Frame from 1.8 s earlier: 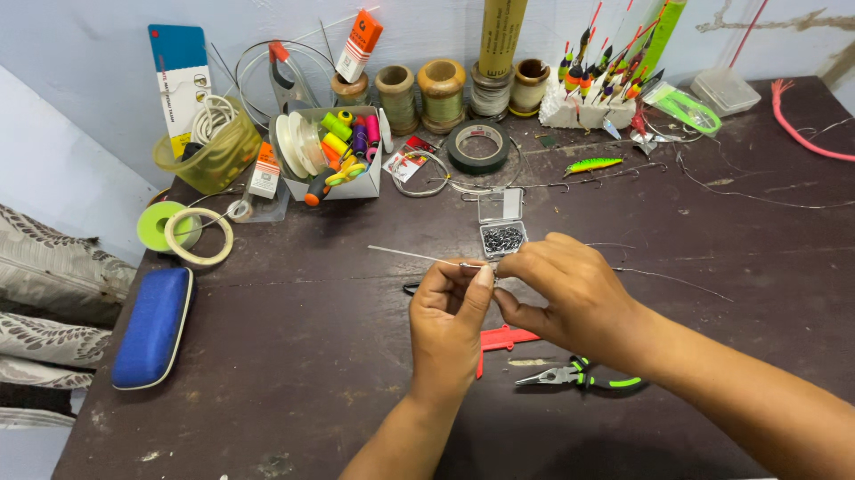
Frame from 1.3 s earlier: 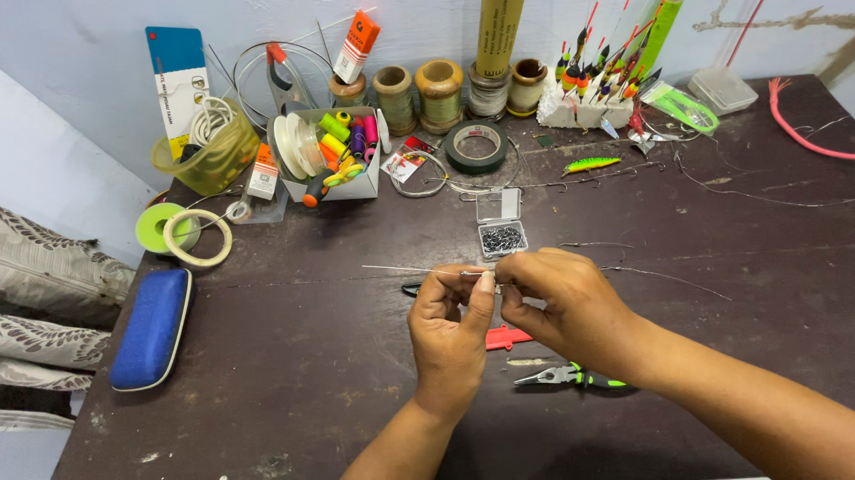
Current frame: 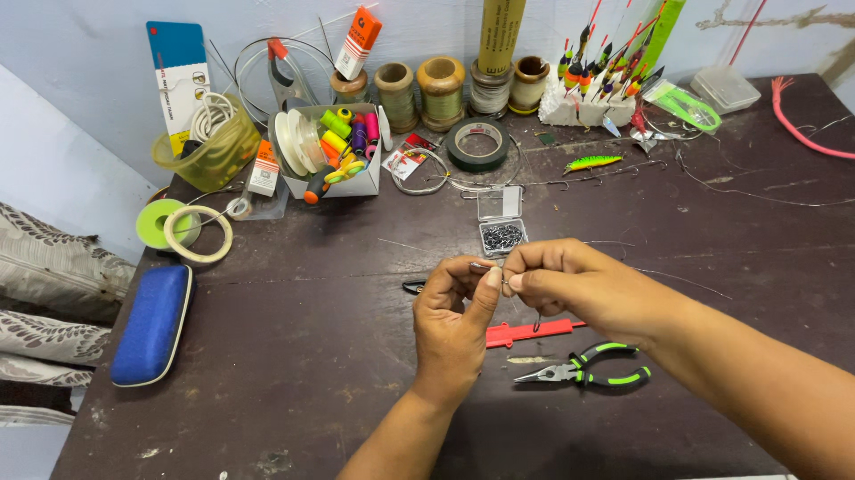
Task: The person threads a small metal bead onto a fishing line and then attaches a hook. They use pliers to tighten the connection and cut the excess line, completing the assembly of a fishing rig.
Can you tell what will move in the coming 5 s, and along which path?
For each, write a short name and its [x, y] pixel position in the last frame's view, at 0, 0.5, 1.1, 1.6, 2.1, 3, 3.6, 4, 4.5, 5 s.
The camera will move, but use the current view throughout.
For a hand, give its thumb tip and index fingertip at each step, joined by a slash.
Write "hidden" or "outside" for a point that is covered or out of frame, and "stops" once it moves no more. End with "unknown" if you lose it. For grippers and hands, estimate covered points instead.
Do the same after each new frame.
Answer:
left hand: [496, 274]/[493, 270] [489, 275]/[487, 274] [488, 277]/[484, 274] [493, 281]/[490, 277] [494, 286]/[489, 282] [497, 288]/[493, 281] [480, 273]/[475, 271] stops
right hand: [508, 284]/[515, 295] [509, 294]/[506, 290] [504, 296]/[504, 292] [505, 299]/[536, 305] [502, 289]/[525, 309] [508, 275]/[516, 299] [505, 296]/[513, 281] [506, 289]/[502, 282] stops

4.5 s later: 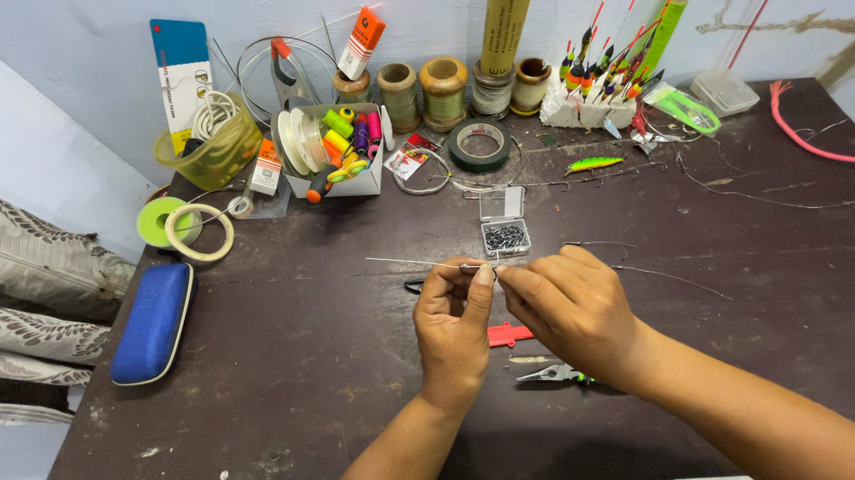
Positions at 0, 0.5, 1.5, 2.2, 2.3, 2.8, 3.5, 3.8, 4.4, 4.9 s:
left hand: [486, 273]/[480, 271] [487, 274]/[483, 270] [501, 278]/[498, 273] [496, 274]/[495, 272] [492, 272]/[492, 270] [489, 271]/[488, 267] [489, 272]/[490, 270] [488, 274]/[486, 270] [490, 275]/[490, 273] [498, 284]/[496, 280]
right hand: [504, 283]/[503, 275] [501, 281]/[505, 279] [508, 283]/[512, 298] [509, 287]/[512, 281] [507, 286]/[512, 281] [509, 287]/[506, 281] [508, 289]/[508, 278] [511, 289]/[506, 282] [509, 290]/[518, 293] [510, 279]/[525, 301]

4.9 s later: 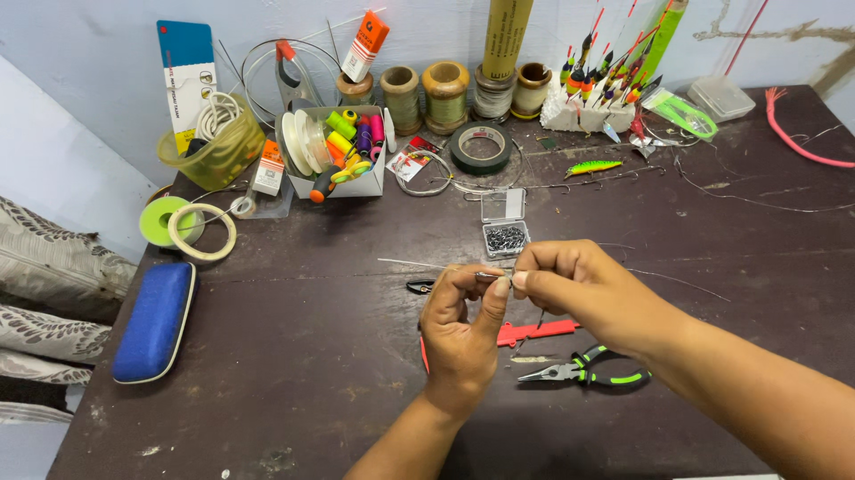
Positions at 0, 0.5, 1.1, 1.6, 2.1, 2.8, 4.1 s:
fishing hook with thin wire leader: [497, 276] [499, 276] [505, 269] [505, 273] [489, 262] [486, 263] [500, 270]
right hand: [513, 278]/[527, 299] [518, 283]/[522, 292] [520, 269]/[536, 297] [520, 273]/[525, 288] [514, 293]/[518, 262] [506, 283]/[506, 273] [519, 281]/[513, 301]

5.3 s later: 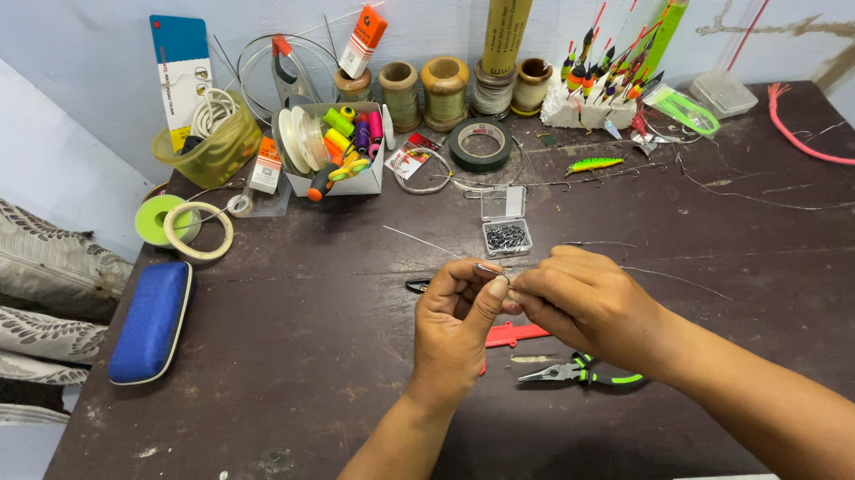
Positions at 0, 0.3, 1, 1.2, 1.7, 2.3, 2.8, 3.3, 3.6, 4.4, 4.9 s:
right hand: [517, 299]/[518, 293] [520, 298]/[520, 303] [518, 277]/[513, 306] [517, 277]/[517, 302] [520, 273]/[524, 303] [517, 282]/[514, 282] [514, 286]/[519, 283] [514, 281]/[513, 278] stops

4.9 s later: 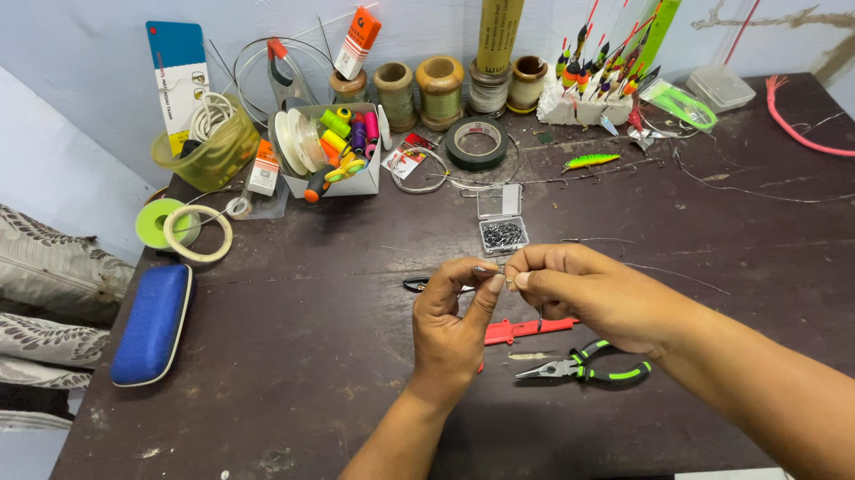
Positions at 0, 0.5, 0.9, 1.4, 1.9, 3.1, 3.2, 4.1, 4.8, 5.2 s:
left hand: [498, 282]/[493, 270] [496, 282]/[490, 272] [499, 283]/[495, 277] [495, 280]/[491, 275] [496, 279]/[491, 274] [501, 291]/[495, 277] [503, 292]/[495, 281] [481, 274]/[473, 267] stops
right hand: [514, 281]/[518, 292] [523, 297]/[517, 289] [517, 282]/[524, 289] [510, 291]/[515, 286] [514, 291]/[518, 288] [514, 276]/[525, 304] [515, 276]/[523, 302] [517, 294]/[528, 277] [507, 287]/[506, 277] [504, 279]/[506, 279]

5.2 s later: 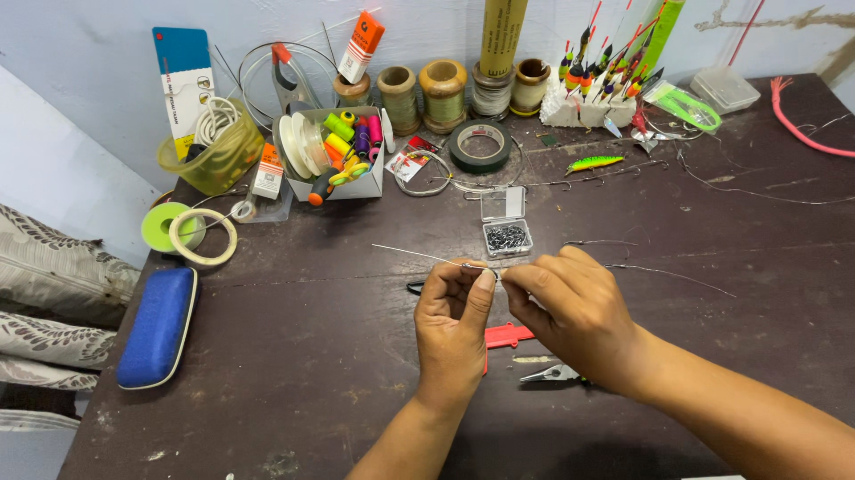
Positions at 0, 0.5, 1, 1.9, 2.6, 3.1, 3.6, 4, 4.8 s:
fishing hook with thin wire leader: [482, 267] [484, 270] [490, 291] [485, 275] [485, 272] [489, 272] [493, 277] [495, 282] [483, 271]
left hand: [488, 278]/[482, 272] [490, 282]/[483, 273] [498, 296]/[490, 290] [492, 287]/[486, 277] [491, 283]/[484, 276] [497, 283]/[490, 277] [500, 288]/[492, 279] [502, 294]/[492, 283] [490, 280]/[481, 274]
right hand: [507, 281]/[509, 281] [508, 285]/[514, 284] [515, 293]/[516, 313] [520, 305]/[512, 282] [510, 289]/[515, 286] [509, 296]/[523, 296] [513, 288]/[528, 304] [515, 279]/[524, 305] [525, 288]/[522, 270]

